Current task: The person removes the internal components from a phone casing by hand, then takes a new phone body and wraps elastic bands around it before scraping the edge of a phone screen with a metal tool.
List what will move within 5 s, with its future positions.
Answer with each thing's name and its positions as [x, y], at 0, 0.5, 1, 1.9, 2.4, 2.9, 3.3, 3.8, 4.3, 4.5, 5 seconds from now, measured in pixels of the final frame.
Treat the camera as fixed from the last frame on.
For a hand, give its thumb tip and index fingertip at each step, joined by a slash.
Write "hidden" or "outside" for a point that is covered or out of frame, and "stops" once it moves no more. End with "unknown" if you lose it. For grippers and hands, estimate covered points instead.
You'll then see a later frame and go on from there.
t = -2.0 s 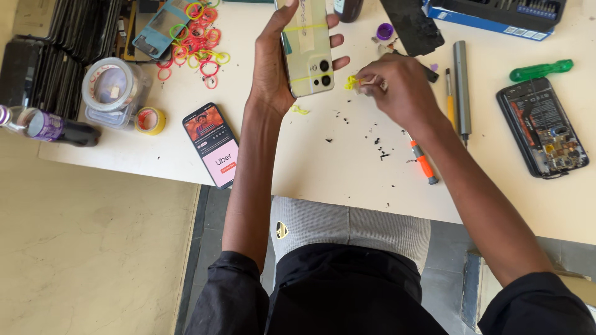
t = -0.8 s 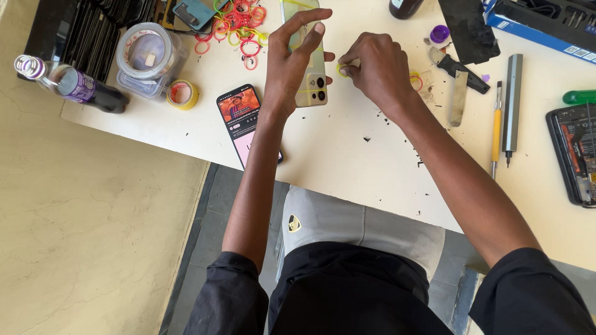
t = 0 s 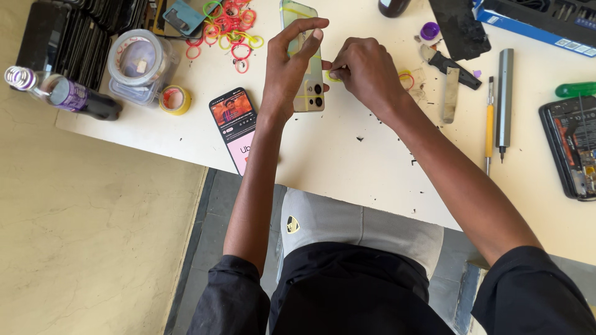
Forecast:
iridescent silver phone: [304, 56] [328, 64] [384, 58] [428, 65] [399, 43] [399, 41] [410, 35] [319, 42] [184, 68] [170, 79] [180, 82]
yellow rubber band: [335, 73] [363, 48] [415, 55] [491, 37] [418, 57] [413, 46] [420, 18] [306, 47] [176, 76] [162, 86] [175, 88]
yellow rubber band: [255, 42] [255, 42] [255, 42] [255, 42] [255, 42] [255, 42] [255, 42] [255, 42] [255, 42] [255, 40] [262, 32]
left hand: [320, 31]/[328, 25] [363, 55]/[358, 48] [415, 61]/[411, 59] [439, 45]/[433, 5] [401, 9]/outside [388, 2]/outside outside [322, 12]/outside [155, 35]/[180, 20] [141, 47]/[172, 31] [149, 47]/[174, 41]
right hand: [335, 72]/[333, 67] [367, 49]/[369, 45] [424, 55]/[425, 34] [476, 31]/[474, 11] [405, 97]/[405, 74] [439, 58]/[455, 40] [461, 27]/[467, 4] [387, 48]/[379, 36] [278, 42]/[269, 32] [267, 39]/[264, 38] [217, 39]/[218, 37]

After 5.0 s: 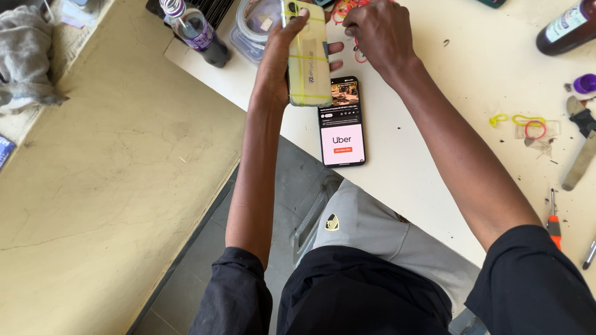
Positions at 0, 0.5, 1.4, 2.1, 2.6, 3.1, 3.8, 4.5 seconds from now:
iridescent silver phone: [307, 54] [383, 60] [569, 169] [532, 119] [536, 114] outside outside outside
yellow rubber band: [300, 58] [373, 65] [594, 182] [557, 136] [544, 127] outside outside hidden
yellow rubber band: [411, 35] [434, 28] outside outside outside outside outside hidden
left hand: [301, 12]/[318, 14] [404, 15]/[416, 24] outside outside outside [590, 59]/outside outside outside
right hand: [349, 25]/[350, 24] [436, 23]/[436, 29] outside [549, 175]/[549, 154] outside outside outside outside

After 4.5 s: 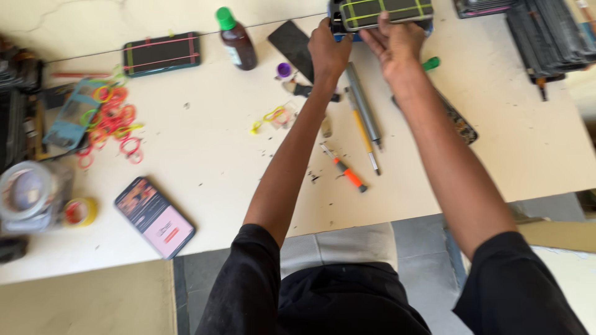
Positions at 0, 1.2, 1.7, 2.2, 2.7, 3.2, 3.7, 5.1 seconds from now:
iridescent silver phone: [386, 9] [373, 4] stops
light blue phone: [161, 53] [161, 53] [161, 53] [142, 52] [174, 80] [199, 103] [267, 102] [259, 106]
green-rimmed translucent phone case: [162, 56] [162, 56] [162, 56] [142, 54] [173, 83] [202, 108] [266, 105] [259, 105]
orange-handled screwdriver: [347, 172] [347, 172] [347, 172] [347, 172] [343, 160] [341, 140] [339, 118] [339, 118]
black-handled blade tool: [309, 91] [309, 91] [309, 91] [309, 91] [309, 91] [299, 81] hidden [295, 85]
left hand: [348, 35]/[335, 23] [305, 55]/[310, 49] [185, 97]/[192, 92] [187, 67]/[150, 42] [203, 99]/[172, 56] [221, 114]/[186, 101] [239, 78]/[293, 101] [227, 87]/[236, 59]
right hand: [380, 14]/[381, 13] [319, 44]/[330, 71] [217, 119]/[244, 126] [239, 88]/[256, 92] [330, 160]/[331, 128] [298, 144]/[293, 126] [298, 93]/[292, 92] [260, 144]/[270, 119]

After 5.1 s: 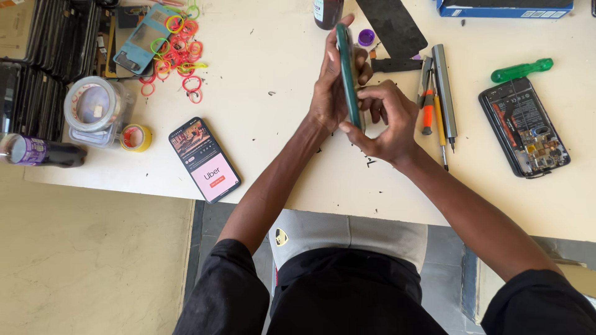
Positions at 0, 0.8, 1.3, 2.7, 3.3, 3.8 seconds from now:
light blue phone: [348, 78] [348, 64] [343, 61] [362, 95] [362, 99] [362, 108]
green-rimmed translucent phone case: [350, 78] [350, 63] [345, 58] [363, 96] [362, 98] [362, 107]
pink rubber band: hidden [340, 67] [333, 64] [348, 87] [359, 79] [362, 84]
pink rubber band: hidden [354, 66] [350, 63] [371, 92] [384, 91] [383, 100]
pink rubber band: hidden [335, 24] [328, 24] [379, 56] [385, 66] [388, 78]
yellow rubber band: hidden [360, 111] [355, 107] [336, 136] [334, 137] [332, 146]
left hand: [328, 51]/[342, 20] [353, 59]/[325, 14] [351, 56]/[318, 18] [375, 105]/[372, 50] [384, 116]/[383, 67] [384, 124]/[385, 71]
right hand: [345, 121]/[362, 98] [371, 89]/[373, 78] [365, 86]/[369, 83] [405, 63]/[390, 73] [401, 61]/[396, 69] [402, 74]/[391, 81]

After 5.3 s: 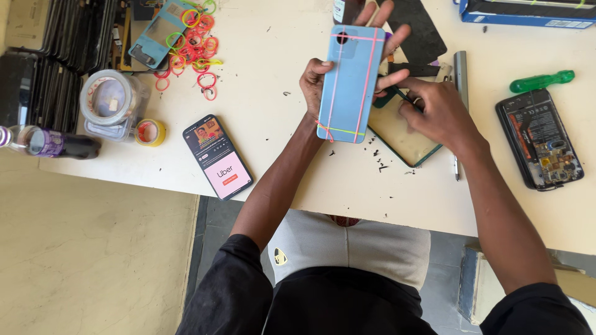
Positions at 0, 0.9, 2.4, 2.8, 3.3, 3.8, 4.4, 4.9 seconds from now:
light blue phone: [350, 84] [342, 78] [363, 86] [359, 83] [357, 74] [365, 78] [373, 117] [369, 126]
green-rimmed translucent phone case: [402, 126] [369, 162] stops
pink rubber band: [366, 84] [356, 71] [379, 86] [375, 82] [373, 69] [388, 48] [420, 64] [430, 54]
pink rubber band: [333, 86] [335, 87] [438, 58] [422, 71] [393, 77] stops
pink rubber band: [358, 38] [329, 38] [370, 43] [358, 39] [350, 32] [361, 35] [369, 77] [377, 90]
yellow rubber band: [343, 131] [352, 122] [357, 129] [360, 126] [364, 119] [368, 124] [381, 160] [363, 171]
left hand: [326, 71]/[371, 0] [320, 54]/[343, 11] [350, 44]/[390, 22] [339, 39]/[384, 23] [327, 48]/[359, 11] [329, 37]/[389, 36] [355, 42]/[403, 49] [363, 54]/[408, 80]
right hand: [403, 107]/[395, 91] [355, 125]/[352, 115] [442, 62]/[440, 53] [414, 76]/[422, 69] [377, 103]/[380, 87] [406, 79]/[422, 71] [415, 65]/[418, 54] [386, 86]/[403, 79]

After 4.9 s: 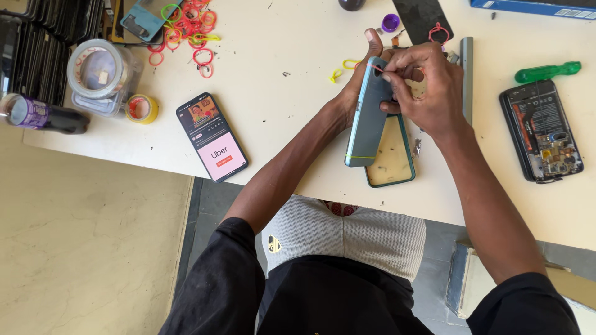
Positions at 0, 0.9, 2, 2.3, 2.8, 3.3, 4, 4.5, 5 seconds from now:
light blue phone: [368, 112] [385, 86] [355, 50] [351, 50] [341, 42] [366, 44] [367, 40] [369, 41] [357, 52]
pink rubber band: [380, 70] [439, 43] [419, 66] stops
yellow rubber band: [360, 157] [351, 125] [345, 101] [347, 93] [360, 124] hidden hidden hidden [384, 106]
left hand: [365, 35]/[409, 65] [391, 41]/[430, 59] [322, 16]/[368, 9] [316, 13]/[363, 6] [302, 17]/outside [345, 29]/[348, 5] [304, 19]/outside [308, 20]/outside [345, 23]/[375, 5]
right hand: [388, 68]/[406, 60] [443, 36]/[456, 32] [354, 127]/[364, 118] [363, 128]/[376, 114] [370, 136]/[385, 116] [376, 101]/[381, 65] [390, 80]/[389, 76] [389, 82]/[389, 83] [515, 29]/[455, 62]

